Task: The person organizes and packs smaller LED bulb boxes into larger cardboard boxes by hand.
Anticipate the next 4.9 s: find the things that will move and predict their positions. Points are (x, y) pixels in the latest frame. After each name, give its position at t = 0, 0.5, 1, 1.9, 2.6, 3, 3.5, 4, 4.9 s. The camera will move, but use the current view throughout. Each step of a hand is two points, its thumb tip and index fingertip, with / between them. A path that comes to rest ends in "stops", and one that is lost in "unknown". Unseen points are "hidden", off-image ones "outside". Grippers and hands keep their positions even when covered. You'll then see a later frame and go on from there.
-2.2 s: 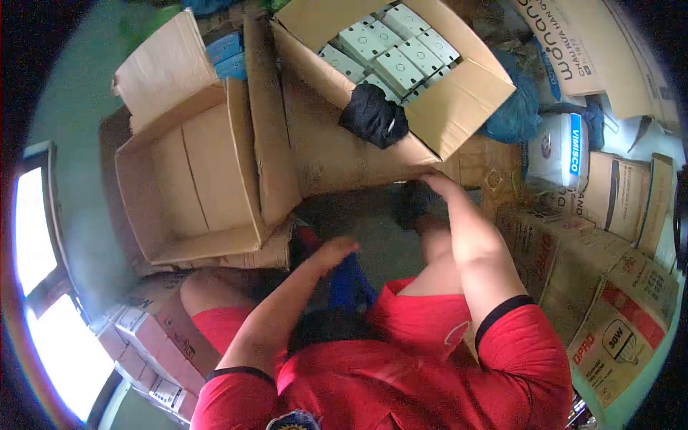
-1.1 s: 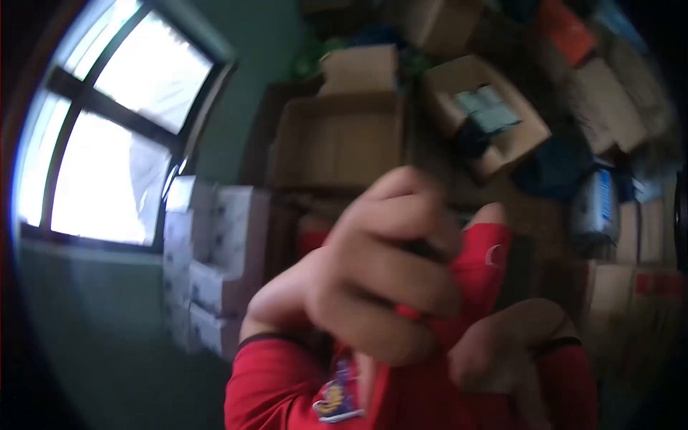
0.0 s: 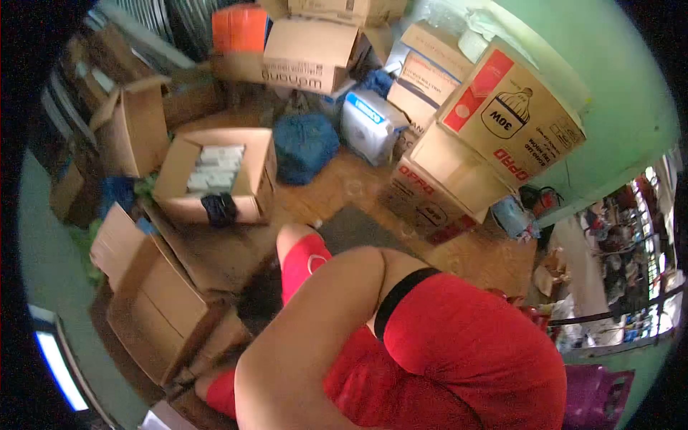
white LED bulb box: outside outside outside outside outside outside outside outside (177, 310)
white LED bulb box: outside outside outside outside outside outside outside outside (167, 384)
left hand: outside outside/(285, 428) (298, 413)/(290, 404) (249, 419)/(251, 420) outside outside outside outside (183, 386)/(149, 397)

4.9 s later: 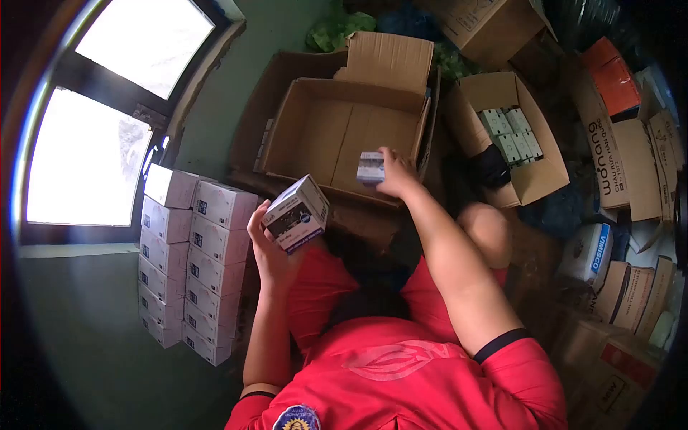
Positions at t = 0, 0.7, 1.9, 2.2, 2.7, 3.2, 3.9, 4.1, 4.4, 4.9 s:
white LED bulb box: (372, 169) (384, 184) (390, 185) stops
white LED bulb box: (296, 214) (299, 213) (361, 178) (361, 177) (368, 180) (362, 177) (359, 181) (360, 182) stops
left hand: (310, 238)/(265, 205) (308, 237)/(274, 201) (365, 185)/(359, 161) (368, 180)/(363, 160) (377, 184)/(381, 163) (368, 175)/(369, 159) (374, 158)/(374, 158) (384, 165)/(383, 161) (387, 169)/(385, 165) (382, 169)/(381, 160)
right hand: (376, 182)/(382, 148) (395, 193)/(395, 171) (390, 112)/(391, 83) (387, 113)/(389, 89) (379, 124)/(381, 102) (379, 130)/(382, 109) (376, 134)/(379, 114) stops

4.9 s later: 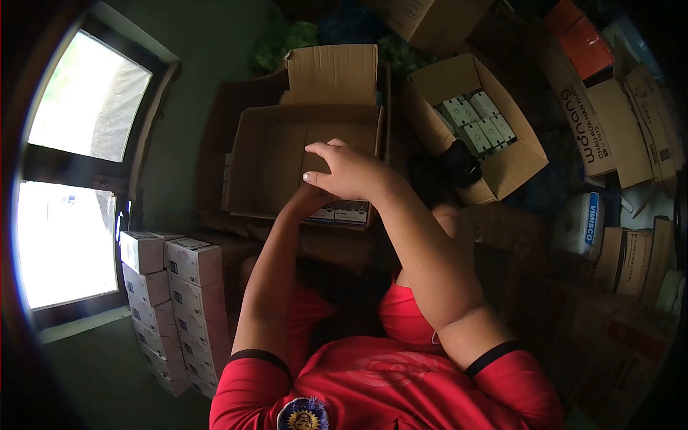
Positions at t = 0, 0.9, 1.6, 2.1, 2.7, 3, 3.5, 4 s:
white LED bulb box: (172, 381) hidden (166, 372) (174, 380) (182, 380) (178, 387) (176, 392) (150, 411)
white LED bulb box: (143, 252) (143, 252) (143, 252) (138, 250) (134, 257) (142, 269) (190, 198) (275, 194)
left hand: (339, 194)/(337, 183) (115, 365)/(114, 363) (165, 385)/(167, 381) (183, 393)/(166, 388) (199, 390)/(184, 384) (190, 400)/(167, 394) (179, 406)/(146, 402) (161, 429)/(128, 429)
right hand: (309, 176)/(313, 147) (316, 192)/(316, 166) (230, 239)/(222, 226) (134, 257)/(142, 235) (146, 278)/(132, 234) (153, 290)/(122, 244) (202, 221)/(185, 162) (282, 213)/(261, 174)

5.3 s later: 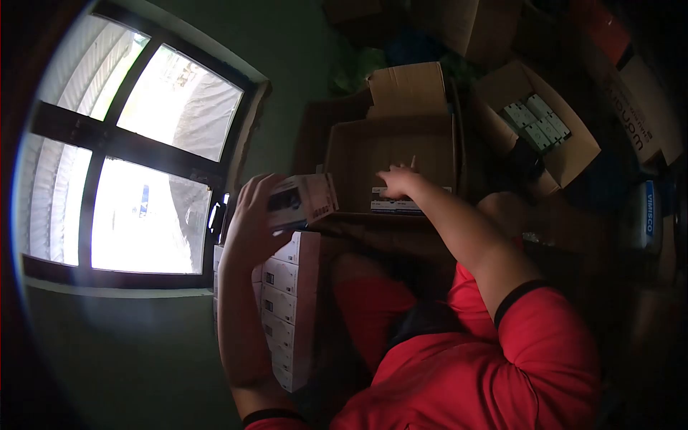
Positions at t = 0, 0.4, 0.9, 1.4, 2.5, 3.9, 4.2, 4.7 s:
white LED bulb box: (301, 201) (338, 173) (359, 196) (357, 206) (358, 201) stops
left hand: (291, 228)/(281, 177) (327, 183)/(328, 155) (355, 203)/(356, 177) (365, 198)/(365, 190) (364, 178)/(356, 155) (228, 345)/(221, 348) (236, 350)/(223, 353) (262, 358)/(234, 355)
right hand: (383, 197)/(378, 172) (407, 173)/(408, 150) (410, 160)/(413, 141) (405, 160)/(411, 145) (392, 158)/(400, 146) (410, 190)/(409, 173) (411, 182)/(411, 165) (416, 176)/(416, 159)

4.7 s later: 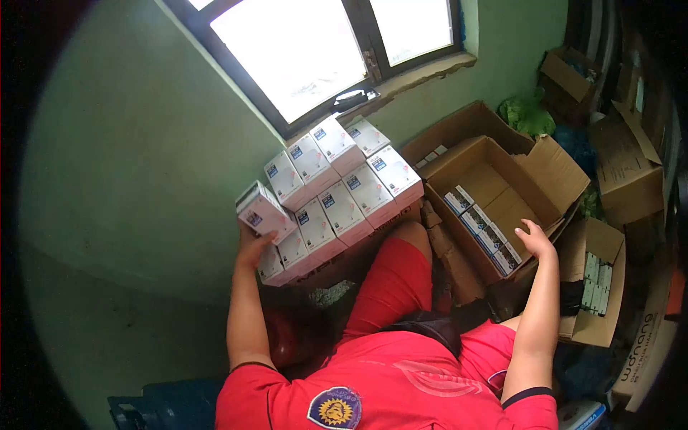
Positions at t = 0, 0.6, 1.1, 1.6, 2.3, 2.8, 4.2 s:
white LED bulb box: (265, 213) (345, 221) (506, 201) (507, 154) (470, 177) (468, 172) (447, 185)
left hand: (274, 234)/(250, 209) (350, 246)/(344, 206) (487, 216)/(513, 157) (482, 152)/(506, 138) (450, 176)/(475, 167) (446, 169)/(471, 160) (434, 187)/(452, 187)
right hand: (516, 231)/(523, 220) (462, 252)/(474, 201) (496, 232)/(517, 195) (523, 196)/(554, 173) (525, 195)/(543, 180) (520, 195)/(536, 180) (519, 199)/(529, 188)

